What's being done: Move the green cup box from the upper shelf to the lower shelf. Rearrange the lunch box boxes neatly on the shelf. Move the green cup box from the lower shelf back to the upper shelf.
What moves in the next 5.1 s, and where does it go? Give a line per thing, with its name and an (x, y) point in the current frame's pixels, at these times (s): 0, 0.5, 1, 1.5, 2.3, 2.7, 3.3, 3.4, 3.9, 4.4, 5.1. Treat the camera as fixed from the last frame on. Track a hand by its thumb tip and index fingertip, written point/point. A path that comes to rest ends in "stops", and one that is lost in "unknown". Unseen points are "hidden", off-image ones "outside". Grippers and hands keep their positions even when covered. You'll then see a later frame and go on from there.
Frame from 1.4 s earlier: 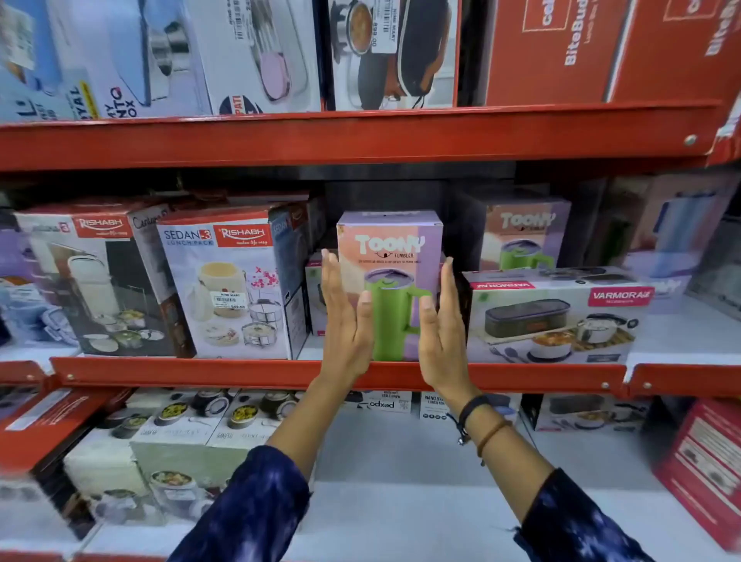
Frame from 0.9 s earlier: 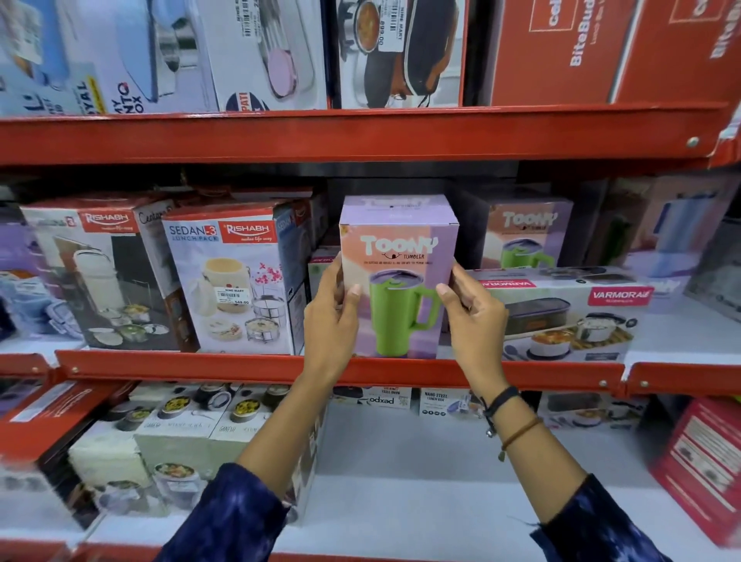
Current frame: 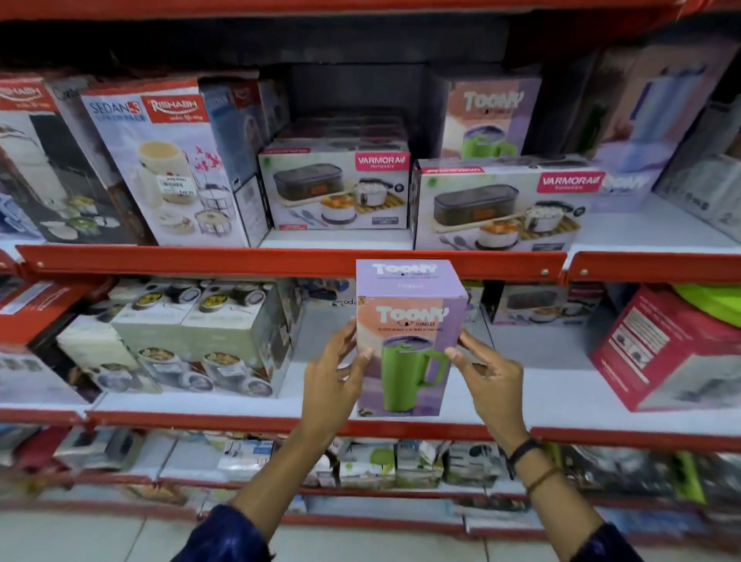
purple Toony green tumbler box: (406, 342) (422, 345) (418, 360) stops
white Varmora lunch box carton: (506, 206) (506, 206) (506, 206) (506, 206) (458, 215) (443, 247) (366, 182) (351, 181) (330, 201) stops
left hand: (367, 351)/(356, 321) (390, 356)/(383, 337) (399, 346)/(390, 323) (431, 212)/(411, 194) (353, 221)/(347, 200) (339, 250)/(331, 226) (264, 196)/(258, 174) (256, 198)/(249, 178) (307, 225)/(274, 201) (328, 239)/(299, 206) (381, 378)/(380, 344)
right hand: (449, 350)/(460, 328) (456, 362)/(463, 347) (472, 357)/(479, 341) (584, 198)/(602, 190) (564, 219)/(565, 199) (558, 247)/(548, 227) (461, 199)/(473, 171) (435, 204)/(449, 177) (402, 223)/(419, 176) (407, 231)/(423, 192) (447, 374)/(452, 346)

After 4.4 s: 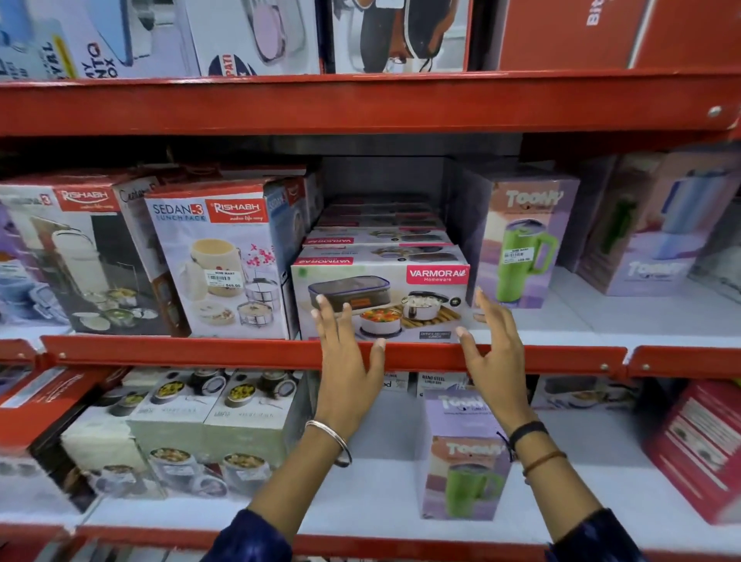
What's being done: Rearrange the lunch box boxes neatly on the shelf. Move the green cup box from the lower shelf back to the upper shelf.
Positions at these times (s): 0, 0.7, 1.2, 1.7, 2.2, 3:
purple Toony green tumbler box: (464, 459) (466, 456) (501, 457) (529, 446) (602, 289) (541, 268)
left hand: (380, 335)/(348, 300) (427, 487)/(421, 442) (456, 482)/(454, 448) (484, 428)/(473, 399) (555, 280)/(531, 247) (498, 282)/(495, 232)
right hand: (461, 326)/(478, 287) (503, 482)/(504, 446) (557, 479)/(555, 444) (591, 434)/(584, 402) (668, 302)/(680, 253) (589, 278)/(603, 251)

